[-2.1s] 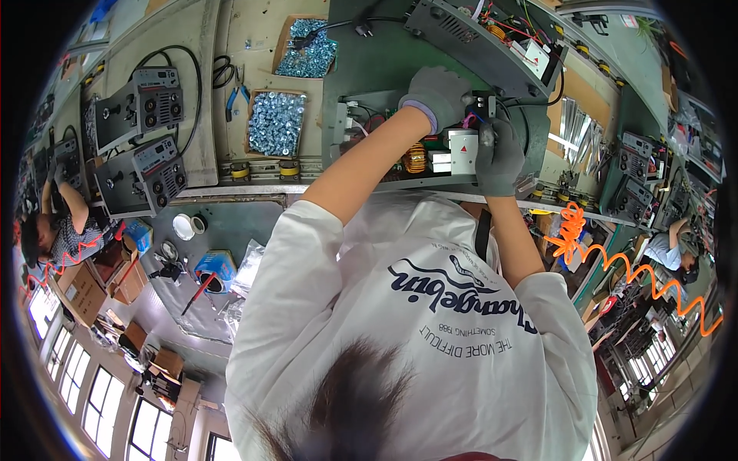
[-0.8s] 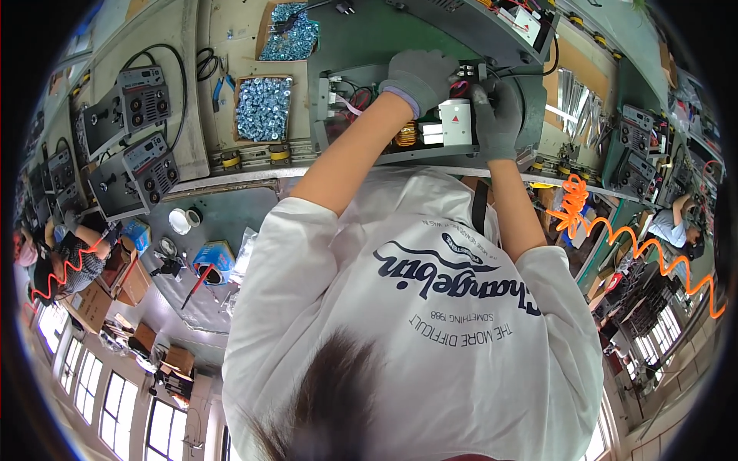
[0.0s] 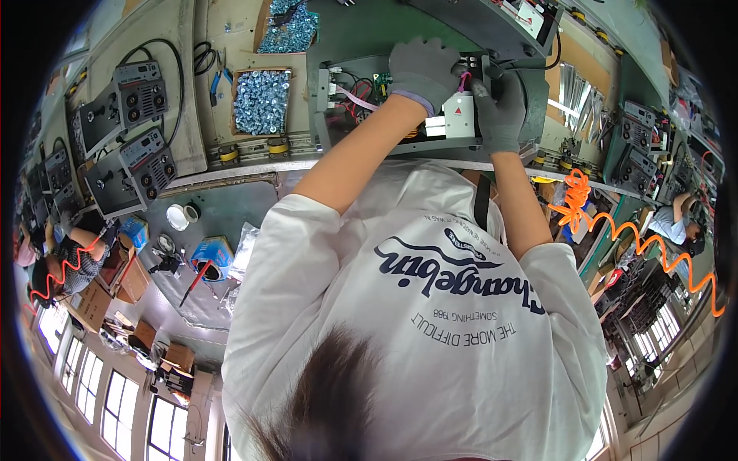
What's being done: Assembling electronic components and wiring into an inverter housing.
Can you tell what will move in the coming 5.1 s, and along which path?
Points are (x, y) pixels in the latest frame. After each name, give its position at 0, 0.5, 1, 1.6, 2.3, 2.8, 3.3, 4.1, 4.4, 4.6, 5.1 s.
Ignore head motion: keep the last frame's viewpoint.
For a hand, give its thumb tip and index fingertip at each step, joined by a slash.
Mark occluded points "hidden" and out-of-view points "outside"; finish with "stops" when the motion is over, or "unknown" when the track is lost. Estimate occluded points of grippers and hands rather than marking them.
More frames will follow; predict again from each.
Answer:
left hand: (453, 67)/(448, 59) (451, 69)/(451, 59) (460, 90)/(456, 75) (462, 79)/(459, 71) (453, 65)/(445, 58) (437, 68)/(440, 54) (436, 64)/(440, 54) (450, 57)/(450, 48) (462, 83)/(471, 69) (465, 92)/(465, 79) (444, 66)/(443, 62)
right hand: (475, 82)/(485, 76) (473, 82)/(485, 66) (471, 81)/(471, 67) (480, 91)/(480, 81) (476, 90)/(477, 80) (476, 89)/(477, 79) (476, 91)/(477, 78) (472, 94)/(471, 77) (478, 102)/(484, 87) (476, 83)/(482, 80) (465, 85)/(488, 64)

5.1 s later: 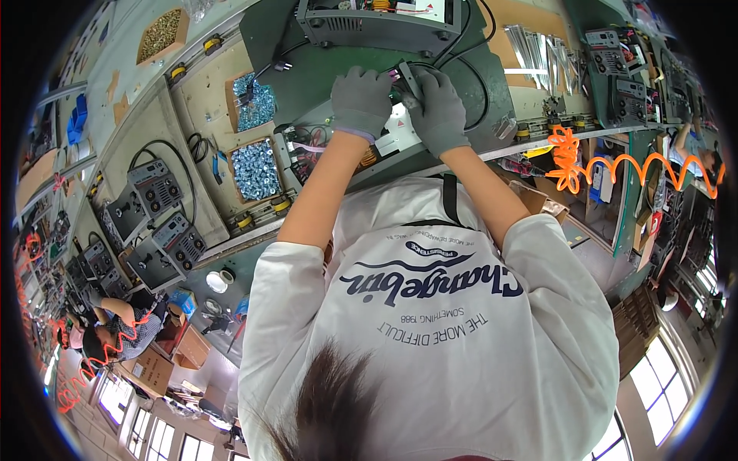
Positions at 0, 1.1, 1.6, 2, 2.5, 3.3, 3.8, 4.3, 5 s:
open gray inverter housing: (357, 134) (355, 134) (357, 133) (362, 139) (371, 150) (369, 156) stops
left hand: (383, 88)/(381, 84) (383, 92)/(383, 83) (393, 81)/(389, 77) (372, 97)/(363, 77) (373, 109)/(366, 107) (356, 46)/(332, 21) (321, 42)/(308, 28) (321, 47)/(320, 35) (307, 31)/(319, 32)
right hand: (408, 96)/(418, 68) (409, 94)/(413, 65) (405, 91)/(411, 62) (414, 111)/(427, 85) (392, 35)/(391, 12) (389, 73)/(378, 59) (382, 85)/(376, 67) (357, 11)/(354, 2) (341, 26)/(338, 23)

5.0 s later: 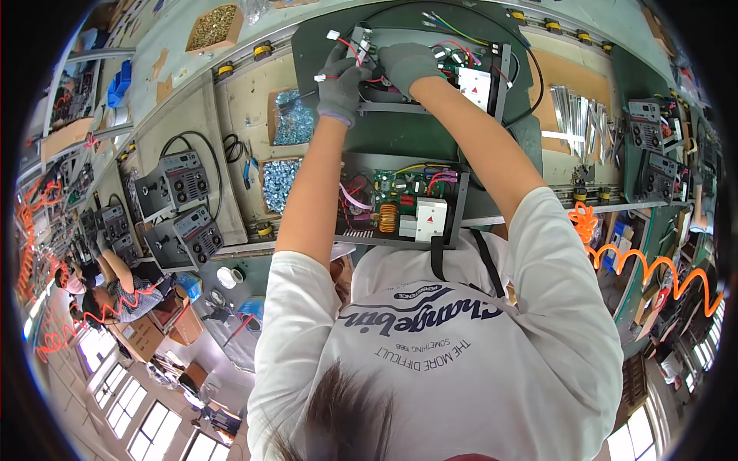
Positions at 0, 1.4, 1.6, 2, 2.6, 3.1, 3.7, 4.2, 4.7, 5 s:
open gray inverter housing: (429, 76) (427, 77) (425, 66) (423, 63) (424, 66) (424, 65) stops
left hand: (359, 69)/(370, 70) (370, 78)/(367, 68) (378, 66)/(374, 56) (368, 61)/(366, 58) (340, 52)/(345, 49) (346, 53)/(347, 53) (359, 54)/(350, 44) (375, 36)/(384, 20) (372, 26)/(367, 25) (370, 34)/(366, 29)
right hand: (393, 66)/(391, 61) (378, 38)/(380, 36) (352, 32)/(357, 29) (398, 39)/(403, 32) (384, 60)/(383, 54) (388, 55)/(382, 53) (377, 59)/(376, 54) (397, 44)/(387, 31) (387, 35)/(389, 31) (385, 38)/(385, 30)

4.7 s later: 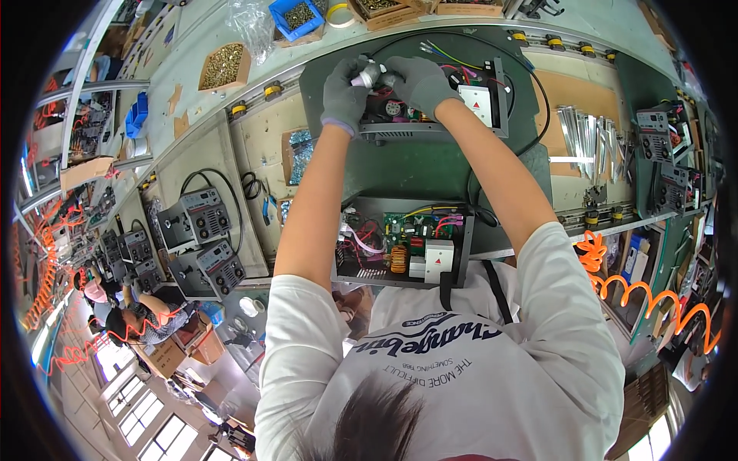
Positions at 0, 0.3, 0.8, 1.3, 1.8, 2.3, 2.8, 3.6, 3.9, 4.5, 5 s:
left hand: (372, 68)/(367, 66) (371, 75)/(368, 69) (370, 79)/(369, 72) (366, 84)/(366, 70) (360, 91)/(349, 75) (360, 92)/(348, 77) (362, 95)/(351, 76) (377, 99)/(379, 86) (374, 98)/(375, 86) stops
right hand: (388, 76)/(389, 70) (385, 80)/(386, 70) (383, 73)/(385, 66) (386, 81)/(386, 77) (383, 72)/(387, 69) (381, 74)/(385, 70) (377, 72)/(381, 69) (437, 90)/(453, 92) (433, 101)/(445, 103) (397, 69)/(399, 59) (398, 56)/(400, 52)

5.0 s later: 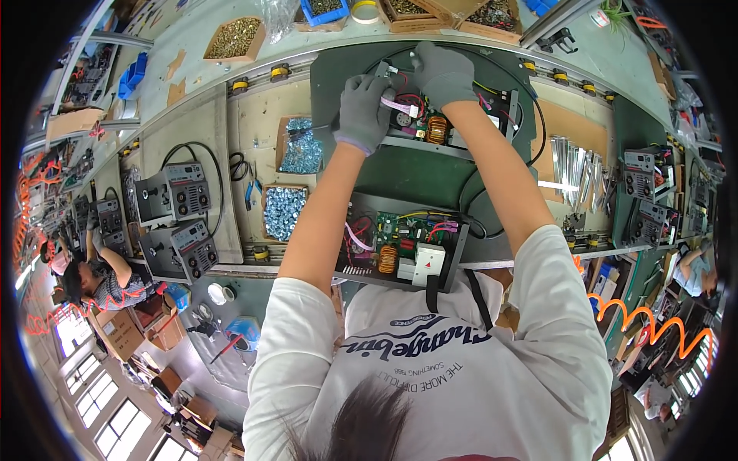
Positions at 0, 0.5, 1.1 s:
right hand: (421, 62)/(423, 59) (406, 76)/(401, 67) (402, 75)/(397, 59)

